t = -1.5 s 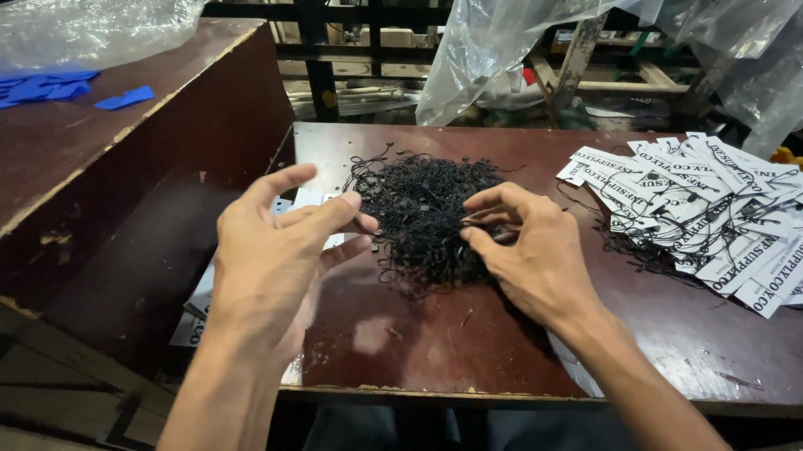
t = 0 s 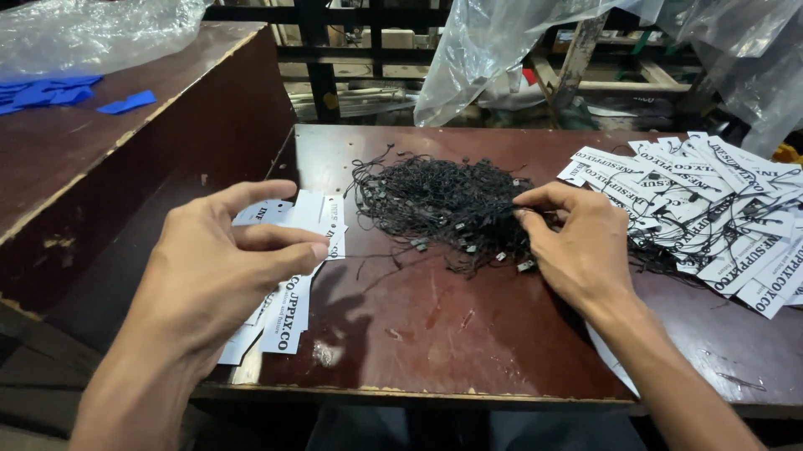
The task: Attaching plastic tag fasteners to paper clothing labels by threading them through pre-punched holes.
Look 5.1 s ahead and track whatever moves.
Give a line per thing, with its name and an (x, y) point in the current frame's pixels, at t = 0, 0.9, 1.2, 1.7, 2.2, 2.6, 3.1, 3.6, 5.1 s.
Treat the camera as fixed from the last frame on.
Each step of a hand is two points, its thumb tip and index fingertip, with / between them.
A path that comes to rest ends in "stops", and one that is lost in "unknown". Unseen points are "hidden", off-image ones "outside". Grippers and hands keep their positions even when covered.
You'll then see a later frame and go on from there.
white printed paper label: (279, 286) (279, 286) (279, 286) (279, 286) (279, 286) (279, 286) (279, 286) (329, 237) (457, 289)
black string tag fastener: (354, 256) (266, 186) (280, 179) (388, 219) (452, 245) (490, 236) (541, 209) (511, 245) (494, 269)
left hand: (321, 254)/(299, 190) (268, 194)/(263, 178) (289, 187)/(283, 176) (387, 223)/(387, 199) (451, 259)/(470, 251) (462, 283)/(476, 273) (415, 252)/(404, 235) (348, 246)/(323, 226) (475, 245)/(467, 227)
right hand: (521, 214)/(512, 203) (476, 238)/(473, 233) (464, 234)/(461, 220) (472, 258)/(463, 274) (448, 210)/(437, 224) (507, 183)/(493, 188) (533, 189)/(522, 191) (514, 227)/(497, 222) (480, 248)/(487, 216)

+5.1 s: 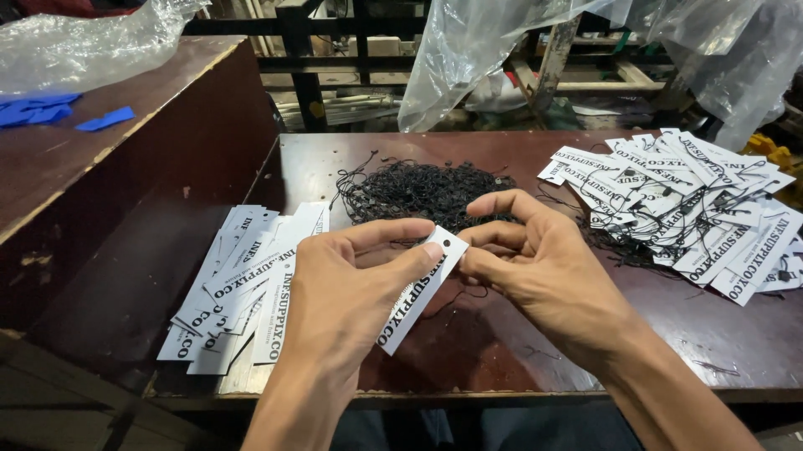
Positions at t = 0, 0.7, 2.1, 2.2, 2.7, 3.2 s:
white printed paper label: (419, 289) (425, 290) (422, 253) (422, 253) (434, 243) (460, 237)
black string tag fastener: (469, 269) (461, 263) (439, 242) (436, 243) (427, 239) (413, 248)
left hand: (445, 247)/(439, 230) (443, 248)/(449, 245) (413, 257)/(431, 275) (408, 260)/(427, 277) (371, 273)/(386, 290) (332, 286)/(339, 292)
right hand: (455, 250)/(461, 218) (467, 261)/(473, 217) (458, 236)/(476, 219) (461, 233)/(480, 216) (489, 217)/(504, 203) (514, 213)/(528, 203)

